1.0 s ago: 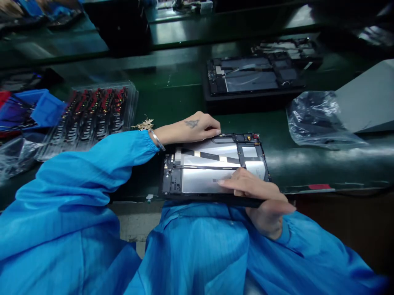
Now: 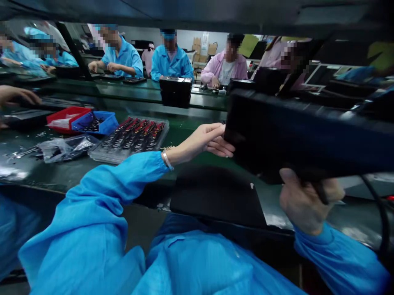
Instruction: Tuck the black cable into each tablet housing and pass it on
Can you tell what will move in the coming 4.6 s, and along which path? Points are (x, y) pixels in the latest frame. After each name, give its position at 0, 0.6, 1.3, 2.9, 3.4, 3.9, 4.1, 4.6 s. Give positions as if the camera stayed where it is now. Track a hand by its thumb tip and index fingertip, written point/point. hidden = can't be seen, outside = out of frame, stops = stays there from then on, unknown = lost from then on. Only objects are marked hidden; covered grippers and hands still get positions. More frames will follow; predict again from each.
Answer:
open black tablet housing: (302, 138) (251, 161) (247, 166) (262, 122) (231, 191) (226, 189) (226, 190) (288, 138)
black tweezers: (320, 191) (291, 172) (284, 171) hidden (244, 201) (234, 196) (249, 200) (257, 172)
left hand: (236, 126)/(228, 136) (229, 139)/(213, 154) (226, 141)/(213, 155) (229, 143)/(220, 142) (201, 152)/(205, 143) (185, 156)/(188, 152) (198, 157)/(208, 155) (223, 143)/(219, 143)
right hand: (280, 165)/(288, 160) (267, 159)/(264, 155) (262, 161)/(259, 158) unknown

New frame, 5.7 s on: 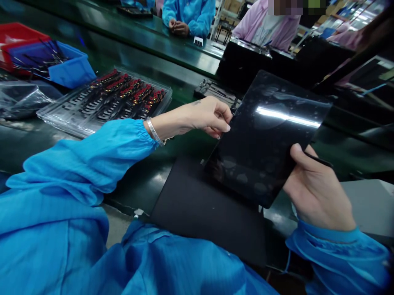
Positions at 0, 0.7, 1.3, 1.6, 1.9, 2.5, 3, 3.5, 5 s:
open black tablet housing: (270, 141) (276, 134) (289, 121) (232, 174) (220, 213) (214, 207) (215, 204) (213, 204) (210, 205)
black tweezers: (318, 160) (323, 167) (349, 182) (320, 236) (234, 225) (276, 197) (261, 183) (259, 182) (263, 166)
left hand: (228, 132)/(228, 126) (224, 130)/(225, 126) (227, 128)/(228, 122) (227, 139)/(234, 132) (209, 131)/(214, 130) (211, 169)/(212, 169) (212, 169)/(213, 169) (211, 168)/(213, 170) (208, 175)/(223, 177)
right hand: (287, 145)/(290, 141) (294, 147)/(300, 135) (310, 155)/(337, 130) (254, 227)/(249, 211) (220, 236)/(204, 221) (248, 182)/(243, 169) (242, 181)/(239, 176) (242, 180)/(239, 175) (240, 166)/(239, 164)

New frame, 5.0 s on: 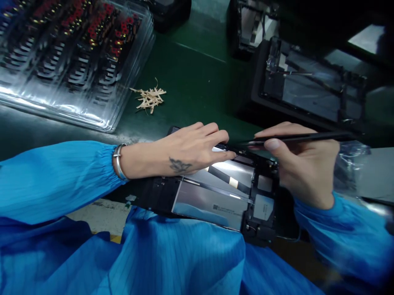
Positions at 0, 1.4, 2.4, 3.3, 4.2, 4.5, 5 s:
black tweezers: (299, 138) (285, 135) (296, 138) (292, 137) (322, 143) (272, 155) (290, 152)
open black tablet housing: (254, 26) (254, 26) (254, 26) outside (323, 74) stops
left hand: (211, 152)/(231, 153) (212, 154)/(225, 155) (212, 153)/(219, 155) outside (318, 49)/(302, 65) (230, 131)/(241, 137) (213, 162)/(217, 169)
right hand: (259, 140)/(257, 137) (256, 136)/(253, 137) (259, 137)/(254, 138) (275, 135)/(256, 140) (281, 141)/(276, 141) (245, 158)/(243, 163) (256, 151)/(250, 153)

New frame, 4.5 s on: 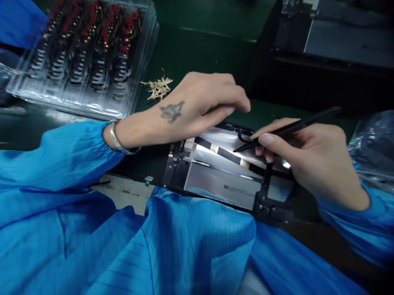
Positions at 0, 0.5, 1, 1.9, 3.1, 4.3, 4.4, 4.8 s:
open black tablet housing: (229, 170) (230, 170) (228, 174) (295, 239) (242, 181) (227, 164) stops
black tweezers: (286, 129) (309, 124) (287, 157) outside outside (300, 109) (298, 108) (302, 105)
left hand: (234, 108)/(248, 114) (221, 143)/(227, 151) (214, 136)/(222, 142) outside (265, 143)/(229, 160) (261, 191)/(233, 187) stops
right hand: (255, 136)/(254, 143) (267, 128)/(261, 131) (249, 161)/(245, 157) outside unknown

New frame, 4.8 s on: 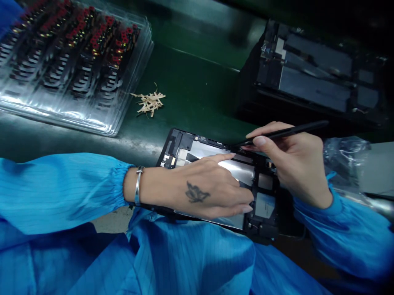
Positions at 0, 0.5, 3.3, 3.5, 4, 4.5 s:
open black tablet housing: (219, 182) (223, 190) (332, 181) (290, 165) (291, 166) (230, 188)
black tweezers: (282, 133) (294, 151) hidden (375, 208) (381, 207) outside
left hand: (254, 213)/(225, 206) (227, 134)/(229, 137) (298, 120)/(230, 144) (267, 117)/(224, 142) (277, 120)/(227, 140) (237, 131)/(246, 112)
right hand: (250, 136)/(248, 139) (261, 145)/(257, 146) unknown

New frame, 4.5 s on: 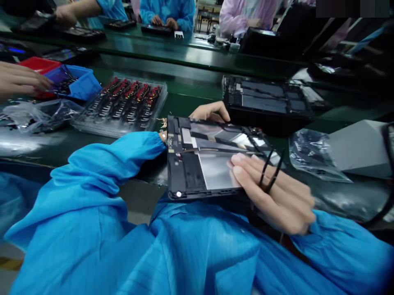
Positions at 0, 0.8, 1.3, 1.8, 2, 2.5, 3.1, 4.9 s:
open black tablet housing: (225, 160) (210, 165) (185, 104) (171, 70) (173, 72) (173, 72) (173, 72) hidden
black tweezers: (270, 176) (230, 186) (245, 144) (252, 146) (252, 150) outside (392, 195) outside
black foam pad: (197, 171) (197, 171) (177, 106) (169, 81) (169, 84) hidden hidden hidden
left hand: (222, 127)/(224, 117) (182, 148)/(172, 121) unknown
right hand: (238, 188)/(228, 180) (216, 194)/(207, 180) (232, 153)/(228, 140) (239, 151)/(233, 138) (242, 152)/(235, 138) (376, 209)/(393, 196) (371, 184)/(366, 181) outside

